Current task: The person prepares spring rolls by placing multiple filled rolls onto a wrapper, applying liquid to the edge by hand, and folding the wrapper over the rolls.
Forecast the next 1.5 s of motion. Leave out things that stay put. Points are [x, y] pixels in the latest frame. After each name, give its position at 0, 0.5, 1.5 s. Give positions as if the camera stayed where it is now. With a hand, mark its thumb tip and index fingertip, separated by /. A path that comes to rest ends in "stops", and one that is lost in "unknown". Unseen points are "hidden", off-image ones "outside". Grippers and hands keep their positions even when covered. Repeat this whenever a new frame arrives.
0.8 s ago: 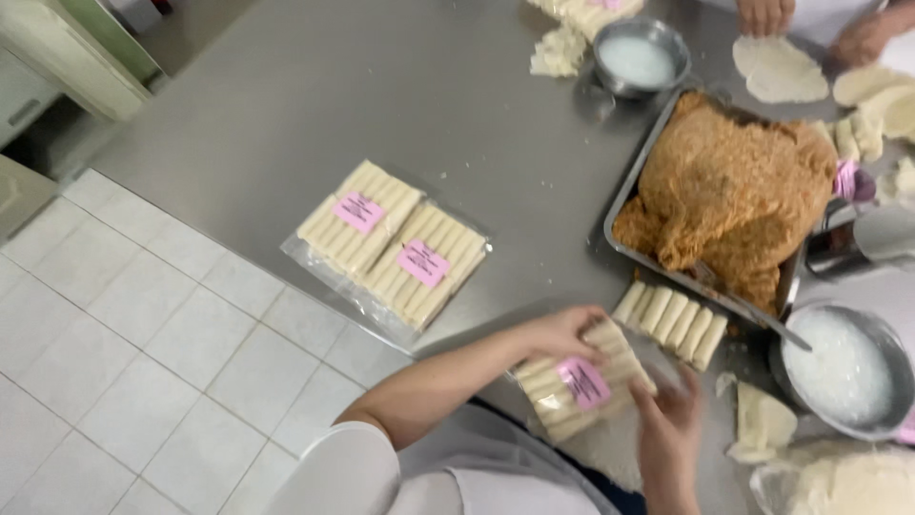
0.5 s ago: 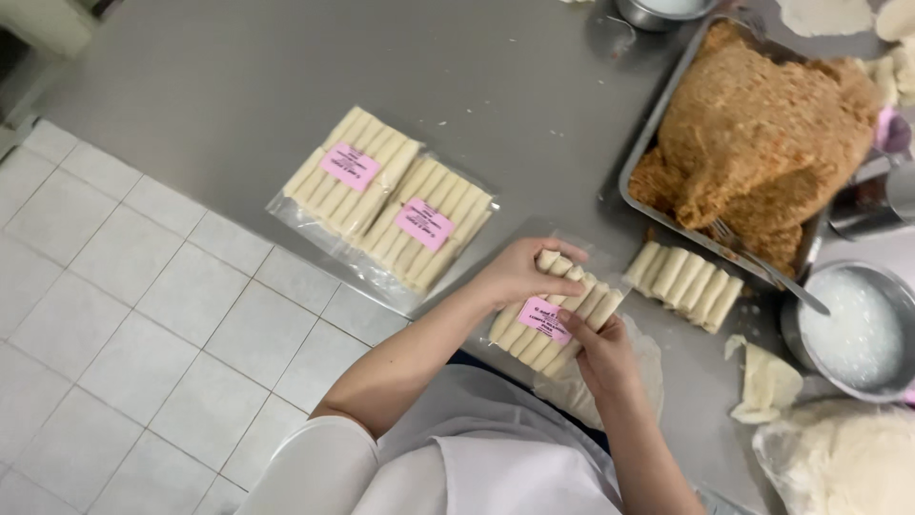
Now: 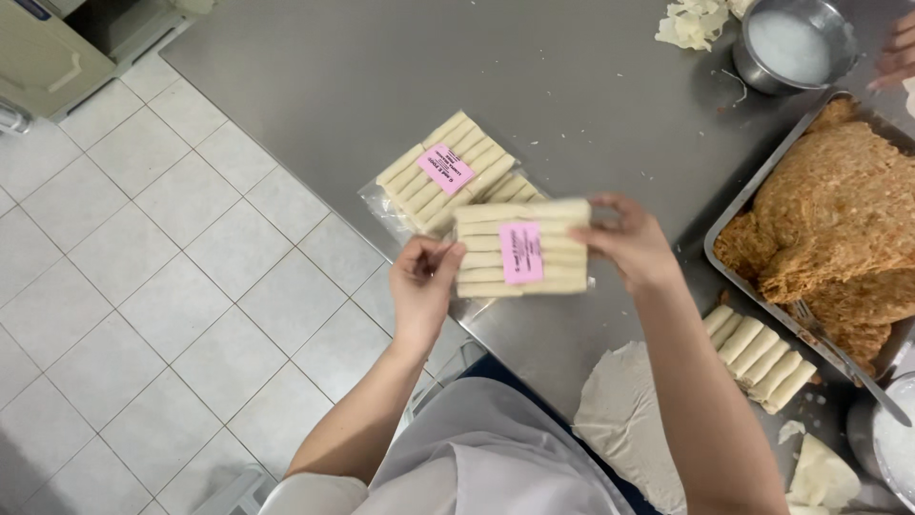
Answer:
plastic pack of spring rolls with pink label: [522, 250] [498, 234] [498, 234]
left hand: [463, 245]/[452, 251] [442, 270]/[396, 268] [635, 324]/[641, 322]
right hand: [567, 234]/[586, 202] [614, 251]/[610, 232] [711, 358]/[702, 341]

